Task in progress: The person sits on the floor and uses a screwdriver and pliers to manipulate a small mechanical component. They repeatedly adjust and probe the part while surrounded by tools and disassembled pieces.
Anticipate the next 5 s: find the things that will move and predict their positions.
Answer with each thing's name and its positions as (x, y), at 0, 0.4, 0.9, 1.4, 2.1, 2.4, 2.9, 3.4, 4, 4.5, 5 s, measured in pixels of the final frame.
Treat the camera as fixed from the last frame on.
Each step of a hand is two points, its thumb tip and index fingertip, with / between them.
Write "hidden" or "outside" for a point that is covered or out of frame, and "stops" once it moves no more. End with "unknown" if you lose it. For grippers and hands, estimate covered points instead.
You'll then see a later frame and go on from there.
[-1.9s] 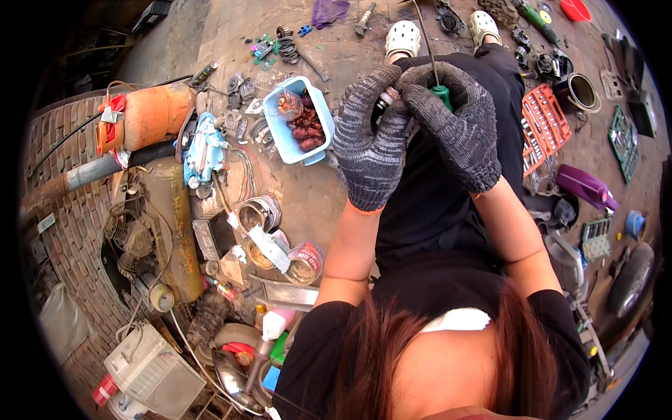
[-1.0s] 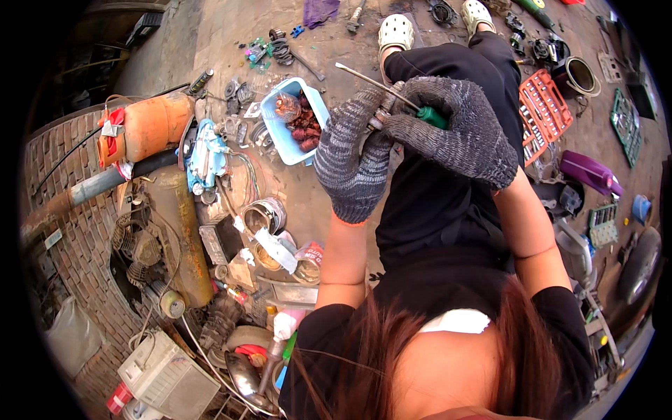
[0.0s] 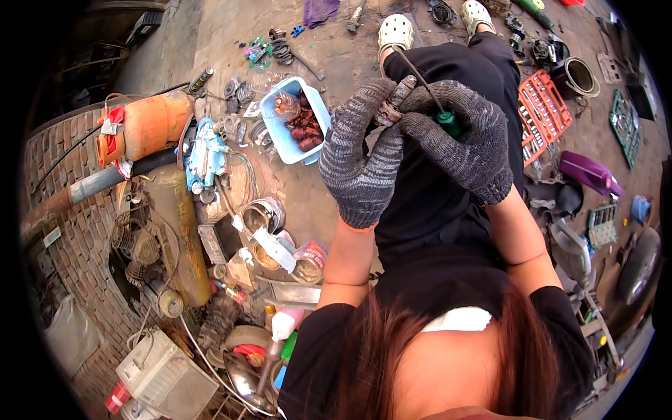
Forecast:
green-handled screwdriver: (443, 113) (438, 112) (437, 89) (414, 82) (389, 81) (397, 86) (388, 87) (390, 70) (406, 77) (414, 93) (435, 115)
small metal rotor shaft with copper ring: (392, 106) (394, 118) (393, 113) (367, 107) (347, 110) (348, 108) (350, 100) (345, 91) (353, 104) (363, 117) (348, 96)
left hand: (399, 125)/(376, 93) (398, 127)/(386, 104) (399, 129)/(391, 101) (376, 119)/(357, 88) (343, 125)/(321, 88) (350, 122)/(322, 83) (359, 114)/(326, 82) (331, 93)/(334, 83) (314, 103)/(346, 84) (340, 107)/(357, 95) (350, 106)/(325, 76)
right hand: (410, 121)/(416, 101) (406, 112)/(416, 96) (420, 97)/(423, 80) (403, 95)/(394, 79) (376, 99)/(372, 111) (374, 105)/(371, 100) (371, 116)/(377, 88) (370, 92)/(378, 65) (374, 108)/(381, 62) (396, 139)/(387, 95) (443, 131)/(434, 108)

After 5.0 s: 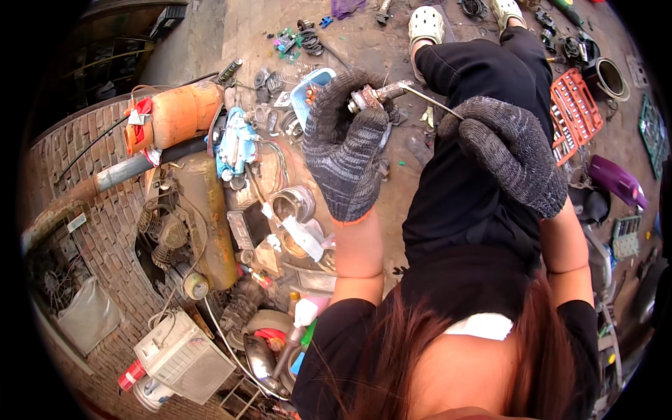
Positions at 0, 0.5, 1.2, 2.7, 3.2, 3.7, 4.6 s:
green-handled screwdriver: (464, 119) (431, 126) (410, 121) (527, 152) (489, 152) (481, 163) (474, 114)
small metal rotor shaft with copper ring: (376, 97) (376, 107) (382, 95) (418, 176) (437, 175) (427, 143) (422, 121)
thin wire strand: hidden hidden hidden (438, 178) (447, 158) hidden hidden
left hand: (378, 107)/(352, 76) (388, 122)/(360, 85) (365, 102)/(369, 82) (419, 185)/(420, 158) (451, 178)/(451, 142) (396, 127)/(423, 124) (398, 110)/(426, 127)
right hand: (472, 136)/(463, 110) (436, 135)/(434, 149) (414, 132)/(394, 127) (501, 158)/(496, 146) (461, 161)/(454, 163) (451, 166)/(449, 157) (457, 120)/(439, 116)

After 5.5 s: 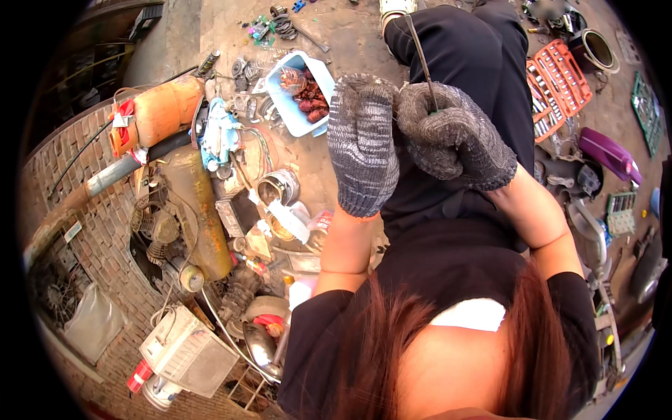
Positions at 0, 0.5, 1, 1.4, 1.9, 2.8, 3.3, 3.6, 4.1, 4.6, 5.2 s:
green-handled screwdriver: (436, 109) (422, 156) (451, 151) (468, 91) (454, 81) (438, 98) (453, 123) (445, 164) (459, 132) (430, 178) (432, 154)
small metal rotor shaft with copper ring: (389, 118) (396, 131) (398, 128) (412, 128) (415, 120) (388, 113) (374, 110) (399, 132) (398, 126) (388, 125) (383, 100)
thin wire strand: hidden hidden (414, 129) (415, 116) (417, 98) (382, 91) (405, 120) (422, 122) (416, 122) (411, 122) (404, 82)
left hand: (374, 100)/(378, 86) (397, 99)/(412, 114) (395, 97)/(410, 103) (412, 100)/(409, 104) (429, 135)/(418, 105) (338, 50)/(356, 47) (367, 83)/(375, 72) (393, 94)/(407, 93) (370, 87)/(394, 86) (376, 82)/(390, 83) (359, 59)/(376, 69)
right hand: (424, 126)/(417, 134) (445, 156)/(420, 140) (453, 152)/(435, 135) (449, 106)/(441, 98) (434, 90)/(420, 85) (413, 122)/(406, 98) (436, 147)/(422, 114) (461, 168)/(443, 145) (455, 164)/(439, 136) (433, 159)/(406, 137) (419, 149)/(408, 112)

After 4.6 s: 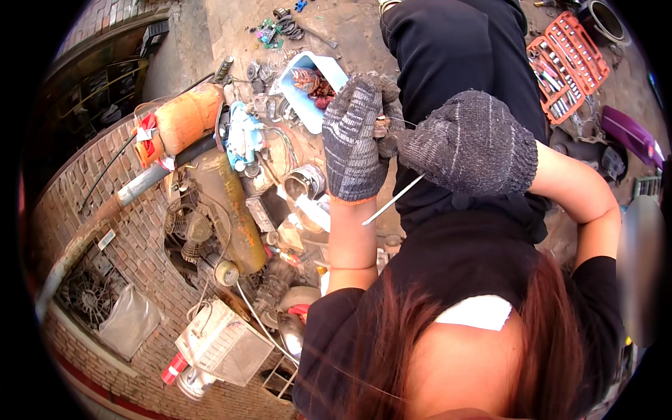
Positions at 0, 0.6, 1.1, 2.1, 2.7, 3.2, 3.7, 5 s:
green-handled screwdriver: (424, 175) (426, 150) (432, 162) (495, 56) (520, 48) (459, 65) (430, 101) (396, 63)
small metal rotor shaft with copper ring: (380, 126) (369, 104) (352, 102) (405, 35) (392, 95) (349, 89) (346, 87) (364, 123)
thin wire strand: (401, 121) (389, 83) (378, 112) (434, 43) (431, 59) (388, 90) (376, 124) hidden
left hand: (362, 86)/(378, 83) (338, 69)/(359, 73) (316, 74)/(336, 74) (379, 80)/(357, 57) (422, 109)/(393, 79) (368, 98)/(356, 81) (361, 97)/(338, 85) (372, 125)/(352, 99)
right hand: (427, 155)/(397, 136) (414, 146)/(397, 112) (415, 162)/(395, 121) (453, 38)/(444, 31) (475, 28)/(466, 16) (420, 64)/(417, 51) (390, 116)/(388, 88) (362, 81)/(349, 64)

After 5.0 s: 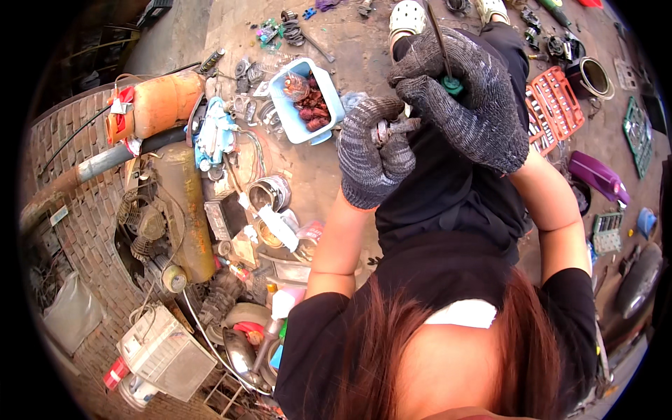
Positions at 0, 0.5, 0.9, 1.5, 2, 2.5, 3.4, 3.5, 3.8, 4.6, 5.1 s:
green-handled screwdriver: (450, 80) (454, 131) (453, 60) (441, 47) (438, 47) (445, 83) (463, 49) (467, 50) (464, 93) (406, 150) (387, 130)
small metal rotor shaft with copper ring: (393, 129) (366, 94) (392, 113) (408, 132) (404, 118) (329, 100) (400, 105) (400, 103) (352, 104) (348, 95) (311, 109)
left hand: (399, 132)/(388, 103) (358, 94)/(356, 81) (397, 117)/(394, 104) (410, 132)/(411, 112) (409, 118)/(398, 97) (336, 100)/(325, 86) (401, 113)/(403, 88) (399, 109)/(400, 89) (332, 88)/(352, 85) (328, 72)/(337, 81) (291, 92)/(306, 99)
right hand: (414, 86)/(406, 68) (413, 131)/(421, 90) (416, 63)/(412, 52) (411, 50)/(402, 46) (416, 42)/(403, 46) (418, 67)/(406, 69) (454, 49)/(427, 44) (455, 48)/(426, 43) (439, 80)/(423, 82) (383, 147)/(388, 134) (369, 127)/(372, 129)

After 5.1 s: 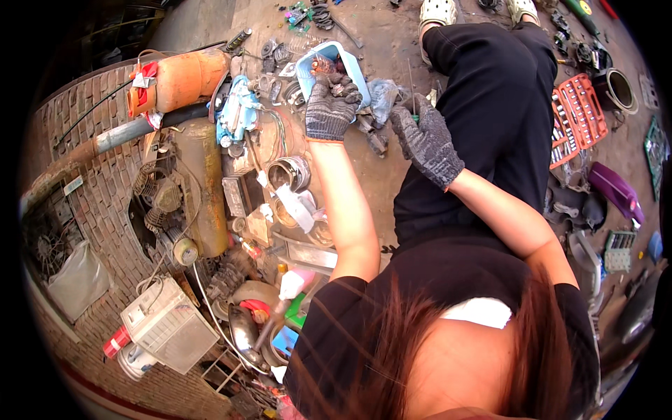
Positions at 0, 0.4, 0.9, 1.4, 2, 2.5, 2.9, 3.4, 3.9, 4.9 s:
green-handled screwdriver: (415, 115) (423, 123) (407, 143) (464, 155) (483, 113) (596, 107) (596, 95) (588, 80) (586, 79) (594, 87)
small metal rotor shaft with copper ring: (338, 89) (333, 96) (333, 88) (358, 101) (416, 136) (526, 83) outside outside outside hidden
thin wire strand: hidden hidden hidden (431, 171) (457, 124) (555, 82) hidden hidden hidden hidden
left hand: (320, 70)/(334, 78) (309, 81)/(322, 84) (307, 72)/(319, 71) (272, 112)/(278, 110) (444, 138)/(432, 120) (548, 109)/(549, 63) outside outside outside (581, 59)/(575, 55)
right hand: (397, 110)/(399, 113) (401, 117)/(402, 119) (390, 142)/(397, 136) (447, 155)/(445, 154) (464, 98)/(453, 99) (586, 84)/(572, 74) (591, 78)/(586, 78) (583, 67)/(584, 70) (579, 63)/(577, 64) (590, 80)/(590, 77)

